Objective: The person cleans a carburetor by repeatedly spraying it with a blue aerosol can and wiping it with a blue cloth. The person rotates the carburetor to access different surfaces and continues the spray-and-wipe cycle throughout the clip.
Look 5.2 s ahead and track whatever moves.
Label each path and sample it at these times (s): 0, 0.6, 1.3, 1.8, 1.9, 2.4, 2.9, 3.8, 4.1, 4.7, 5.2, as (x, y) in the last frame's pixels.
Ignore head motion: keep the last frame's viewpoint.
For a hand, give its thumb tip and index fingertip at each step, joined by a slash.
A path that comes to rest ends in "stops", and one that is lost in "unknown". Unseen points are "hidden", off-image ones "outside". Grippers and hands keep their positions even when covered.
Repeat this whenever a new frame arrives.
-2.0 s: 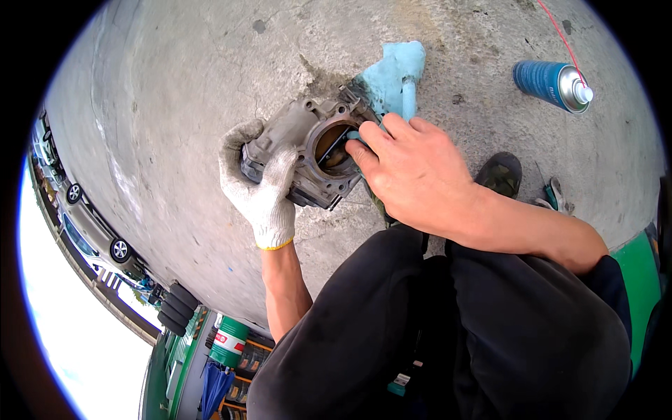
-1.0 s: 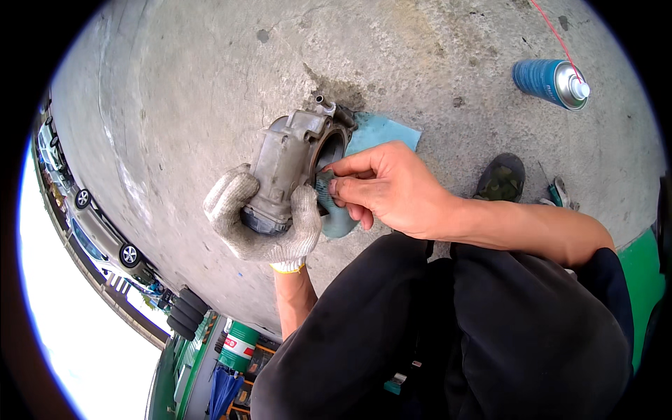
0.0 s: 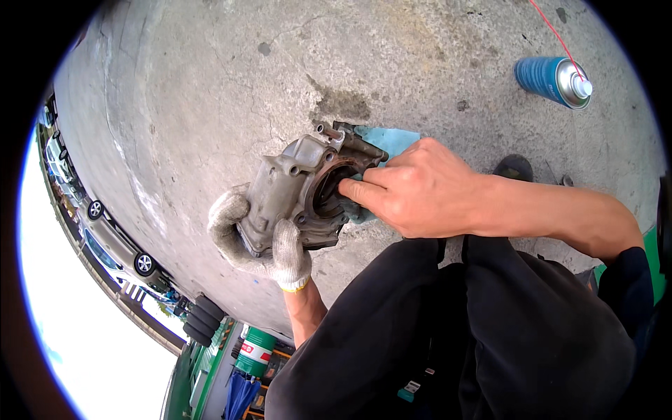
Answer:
gray metal carburetor: (304, 189) (315, 179) (352, 147) (351, 147) (351, 147) (352, 142) (352, 142) (353, 138) (348, 141) (349, 124) (350, 124)
stained blue cloth: (383, 145) (383, 152) (386, 175) (389, 169) (387, 169) (390, 166) (388, 165) (386, 172) (385, 174) (387, 158) (392, 152)
white work glove with yellow cuff: (262, 255) (275, 251) (310, 156) (310, 155) (310, 155) (313, 151) (312, 150) (315, 144) (308, 148) (306, 118) (309, 119)
left hand: (289, 218)/(236, 203) (315, 189)/(260, 179) (350, 124)/(318, 110) (352, 121)/(322, 107) (352, 120)/(321, 107) (350, 119)/(321, 108) (349, 117)/(320, 106) (351, 110)/(321, 101) (347, 113)/(322, 104) (347, 93)/(317, 86) (355, 96)/(320, 87)
right hand: (383, 199)/(349, 181) (382, 198)/(351, 185) (392, 164)/(371, 150) (392, 146)/(370, 136) (394, 148)/(370, 139) (394, 143)/(366, 136) (393, 144)/(367, 138) (385, 153)/(368, 135) (385, 150)/(358, 143) (391, 129)/(367, 115) (386, 115)/(364, 109)

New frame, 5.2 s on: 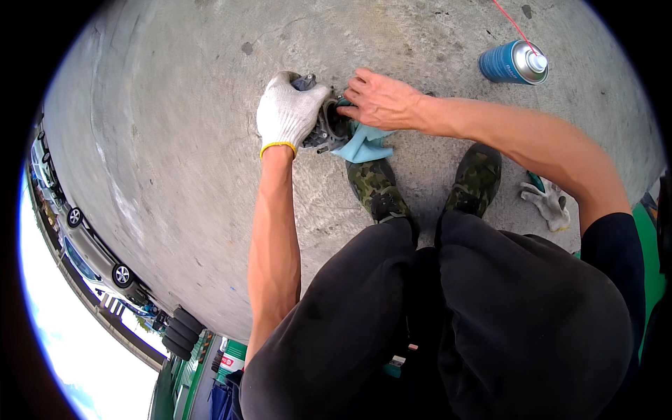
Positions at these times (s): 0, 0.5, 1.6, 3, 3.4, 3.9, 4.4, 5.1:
gray metal carburetor: (323, 119) (320, 118) (310, 125) (294, 138) (296, 146) (269, 162) (264, 163) (264, 170)
stained blue cloth: (363, 145) (365, 150) (380, 114) stops
blue aerosol can with red straw: (512, 64) (512, 64) (375, 152) (360, 175) (360, 177) (348, 187) (346, 184) (342, 186)
white work glove with yellow cuff: (286, 113) (279, 115) (265, 137) (245, 166) (247, 170) (224, 187) (220, 198) (221, 207)
left hand: (329, 90)/(297, 84) (314, 89)/(288, 88) (285, 100)/(297, 104) (261, 119)/(286, 115) (264, 125)/(283, 123) (241, 154)/(226, 138) (248, 172)/(218, 155) (234, 178)/(209, 160)
right hand: (358, 111)/(338, 106) (382, 132)/(357, 119) (363, 169)/(349, 128) (351, 192)/(336, 145) (351, 195)/(334, 151) (346, 211)/(323, 157) (345, 210)/(316, 156) (339, 207)/(312, 156)

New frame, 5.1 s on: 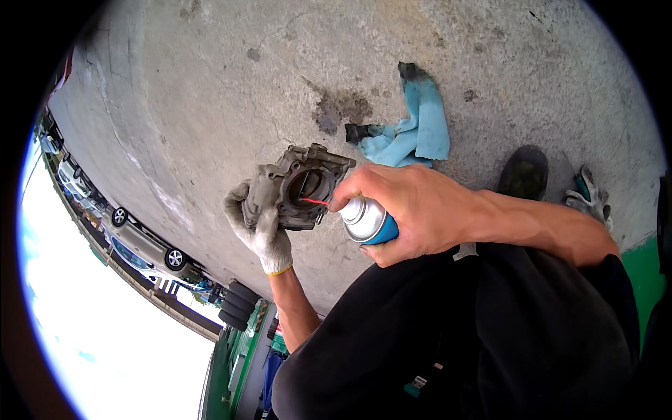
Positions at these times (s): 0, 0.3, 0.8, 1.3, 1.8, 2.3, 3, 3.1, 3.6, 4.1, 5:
gray metal carburetor: (298, 189) (301, 184) (321, 178) (307, 173) (324, 177) (329, 184) (317, 199) (318, 197) (317, 190) (316, 186) (309, 184)
blue aerosol can with red straw: (374, 223) (377, 223) (397, 215) (379, 201) (375, 198) (381, 215) (375, 218) (375, 228) (379, 224) (381, 220) (373, 211)
white work glove with yellow cuff: (262, 233) (270, 234) (289, 218) (275, 210) (288, 206) (284, 207) (270, 218) (271, 218) (275, 223) stops
left hand: (269, 206)/(241, 186) (268, 192)/(253, 182) (290, 170)/(279, 176) (269, 165)/(273, 166) (292, 159)/(317, 153) (297, 164)/(312, 160) (286, 180)/(289, 171) (286, 179)/(289, 171) (286, 174)/(287, 173) (286, 174)/(286, 175) (292, 185)/(273, 178)
right hand: (373, 244)/(340, 199) (375, 241)/(342, 203) (396, 228)/(367, 201) (378, 216)/(349, 188) (376, 217)/(347, 185) (381, 227)/(348, 197) (376, 239)/(343, 206) (378, 241)/(344, 212) (383, 236)/(351, 214) (386, 230)/(356, 210) (374, 230)/(345, 196)

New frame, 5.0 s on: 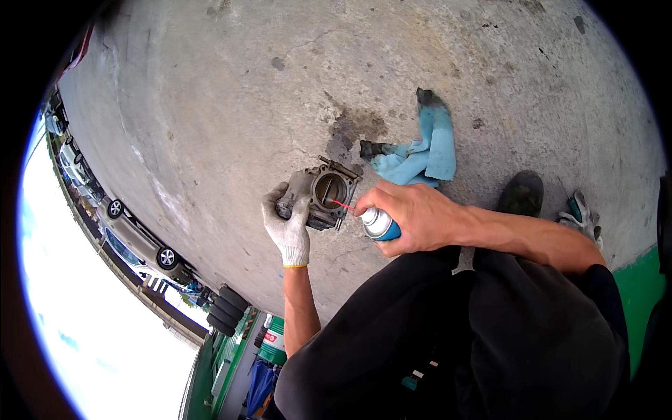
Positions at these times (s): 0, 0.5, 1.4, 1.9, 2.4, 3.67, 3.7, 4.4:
gray metal carburetor: (322, 195) (320, 195) (329, 184) (330, 180) (334, 180) (325, 200) (325, 200) (303, 197)
blue aerosol can with red straw: (383, 225) (383, 217) (380, 196) (409, 185) (411, 187) (380, 221) (380, 221) (366, 229)
white work glove with yellow cuff: (288, 229) (294, 228) (303, 214) (300, 210) (311, 221) (312, 241) (312, 241) (297, 246)
left hand: (304, 195)/(285, 186) (311, 191)/(289, 185) (299, 174)/(305, 176) (301, 176)/(282, 167) (341, 201)/(306, 182) (329, 206)/(319, 213) (328, 207)/(316, 214) (321, 216)/(290, 200)
right hand: (383, 242)/(359, 209) (388, 232)/(364, 205) (382, 211)/(359, 181) (399, 199)/(381, 157) (401, 199)/(386, 158) (383, 232)/(358, 208) (382, 232)/(357, 208) (370, 248)/(344, 215)

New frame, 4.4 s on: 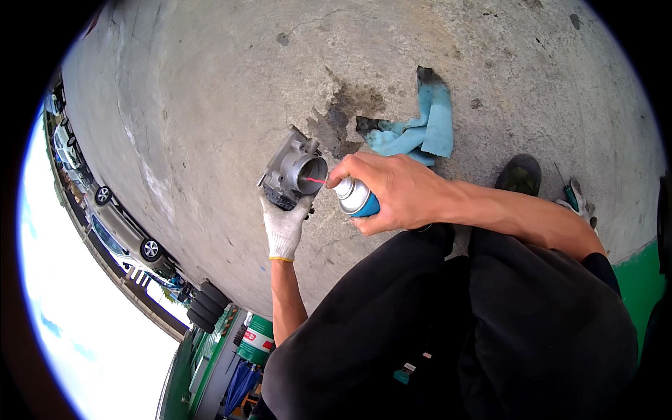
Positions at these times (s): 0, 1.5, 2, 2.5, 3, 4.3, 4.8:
gray metal carburetor: (294, 173) (305, 184) (306, 180) (297, 169) (297, 164) (335, 176) (336, 169)
blue aerosol can with red straw: (360, 199) (351, 196) (361, 182) (366, 191) (377, 196) (525, 100) (525, 100)
white work glove with yellow cuff: (284, 225) (280, 233) (284, 226) (284, 224) (285, 221) (294, 199) (297, 194)
left hand: (311, 195)/(280, 177) (298, 192)/(308, 186) (310, 188)/(301, 185) (310, 188)/(283, 185) (312, 184)/(278, 180) (309, 187)/(322, 170) (305, 180)/(318, 158)
right hand: (364, 221)/(338, 183) (355, 213)/(329, 173) (361, 202)/(337, 163) (364, 213)/(342, 167) (382, 216)/(358, 175) (540, 158)/(559, 132) (394, 205)/(392, 195)

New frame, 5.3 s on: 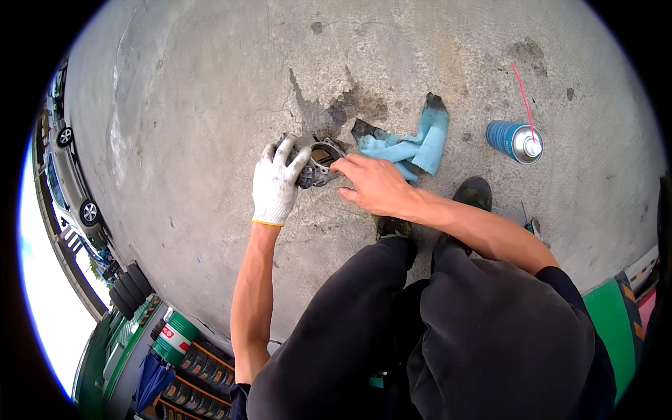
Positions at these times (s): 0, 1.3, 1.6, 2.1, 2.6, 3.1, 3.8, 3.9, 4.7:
gray metal carburetor: (318, 163) (355, 176) (354, 175) (356, 172) (358, 170) (358, 170) (352, 173) (356, 174) (343, 169)
white work glove with yellow cuff: (275, 185) (321, 214) (309, 213) (340, 198) hidden (541, 265) (541, 265) (541, 265) hidden
left hand: (291, 171)/(307, 145) (342, 206)/(342, 169) (335, 207)/(329, 167) (337, 157)/(355, 132) (339, 189)/(356, 181) (292, 170)/(292, 177) (335, 170)/(326, 173) (340, 171)/(323, 168) (330, 166)/(312, 150)
right hand: (345, 188)/(338, 168) (379, 191)/(367, 177) (377, 184)/(364, 171) (384, 139)/(389, 157) unknown

